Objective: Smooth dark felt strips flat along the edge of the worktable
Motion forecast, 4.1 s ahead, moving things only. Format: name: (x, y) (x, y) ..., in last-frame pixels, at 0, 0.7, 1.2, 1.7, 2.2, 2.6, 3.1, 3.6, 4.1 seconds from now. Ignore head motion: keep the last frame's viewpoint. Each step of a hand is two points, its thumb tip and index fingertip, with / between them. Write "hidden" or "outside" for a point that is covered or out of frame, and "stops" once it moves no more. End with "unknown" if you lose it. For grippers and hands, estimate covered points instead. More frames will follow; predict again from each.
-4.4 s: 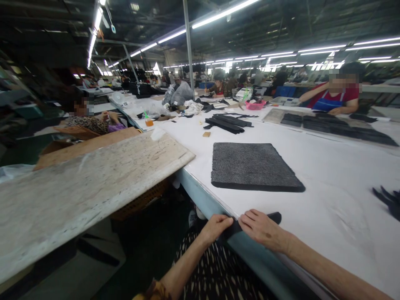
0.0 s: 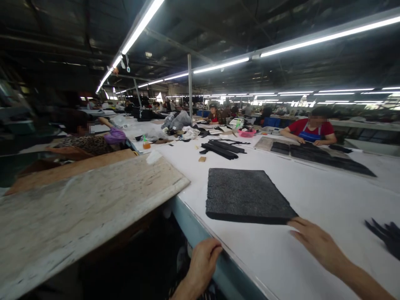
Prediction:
dark felt strip: (251, 219) (251, 221) (253, 217) (331, 219) (385, 241) (294, 242) (284, 247) (278, 248) (277, 247)
left hand: (218, 248)/(223, 253) (218, 239)/(224, 240) (213, 227)/(219, 223) (209, 224)/(218, 216) (214, 221)/(223, 215) (243, 222)/(239, 228) (226, 243)/(235, 229) (224, 237)/(230, 241) (225, 242)/(229, 248)
right hand: (275, 230)/(271, 230) (226, 215)/(222, 220) (228, 210)/(224, 212) (389, 214)/(397, 226) (383, 209)/(378, 210) (254, 242)/(249, 243) (251, 243)/(242, 238) (240, 240)/(236, 244) (243, 242)/(239, 243)

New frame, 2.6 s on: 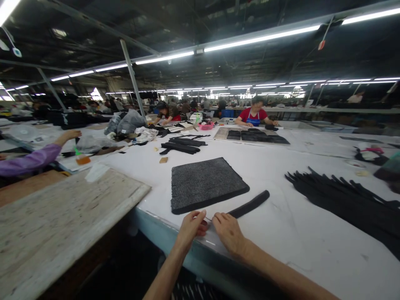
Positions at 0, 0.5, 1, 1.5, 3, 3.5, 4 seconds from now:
dark felt strip: (241, 211) (238, 217) (236, 220) (235, 220) hidden hidden (212, 240)
left hand: (206, 211)/(204, 217) (195, 235)/(202, 219) (192, 231)/(199, 232) (194, 235)/(199, 238) unknown
right hand: (219, 223)/(214, 226) (216, 225)/(208, 224) (207, 227)/(205, 231) (209, 227)/(206, 230) unknown

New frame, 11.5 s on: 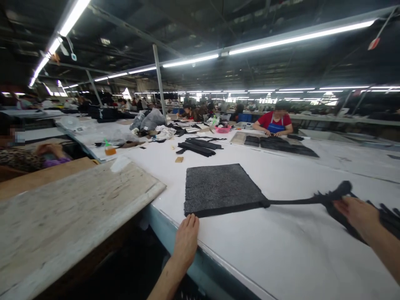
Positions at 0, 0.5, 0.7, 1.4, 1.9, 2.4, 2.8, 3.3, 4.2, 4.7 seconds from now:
dark felt strip: (300, 201) (296, 214) (265, 229) (253, 234) (254, 233) (253, 233) (249, 233) (244, 237) (233, 242) (223, 255)
left hand: (188, 230)/(197, 218) (217, 225)/(223, 225) (224, 216)/(226, 228) (202, 242)/(211, 235) (202, 241)/(205, 247) (199, 256)/(206, 250) (191, 249)/(202, 246) (194, 243)/(195, 254) (188, 258)/(186, 267) (177, 273)/(173, 285)
right hand: (339, 186)/(345, 195) (276, 208)/(274, 209) (241, 228)/(237, 232) (222, 235)/(216, 237) (220, 238)/(217, 240) (222, 242)/(215, 241) (221, 242)/(212, 240) (216, 250)/(207, 247) (230, 244)/(221, 244) (238, 247)/(228, 248)

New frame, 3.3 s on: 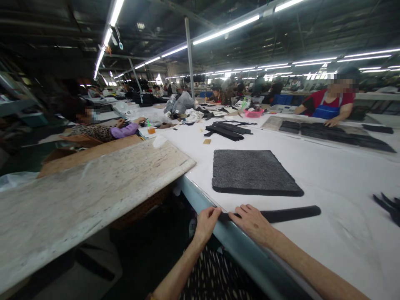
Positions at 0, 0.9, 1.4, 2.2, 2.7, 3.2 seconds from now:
dark felt strip: (267, 217) (253, 218) (242, 225) (231, 229) (240, 225) (222, 233)
left hand: (220, 209)/(220, 217) (214, 219)/(212, 225) (204, 228)/(201, 235) (227, 222)/(226, 230) (231, 224)/(230, 229) (212, 233)/(209, 240)
right hand: (239, 219)/(231, 215) (253, 217)/(244, 216) (261, 222)/(250, 220) (238, 224)/(235, 226) (262, 220)/(254, 220) (242, 226)/(239, 228)

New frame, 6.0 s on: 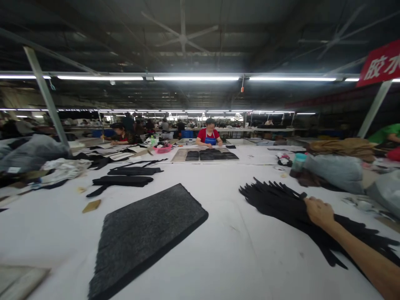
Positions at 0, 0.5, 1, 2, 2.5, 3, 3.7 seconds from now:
dark felt strip: (156, 256) (156, 256) (161, 266) (159, 285) (231, 212) (221, 232) (195, 288)
right hand: (308, 205)/(302, 205) (170, 273)/(166, 276) (137, 286)/(133, 296) (143, 275)/(140, 285) (238, 195)/(242, 201) unknown

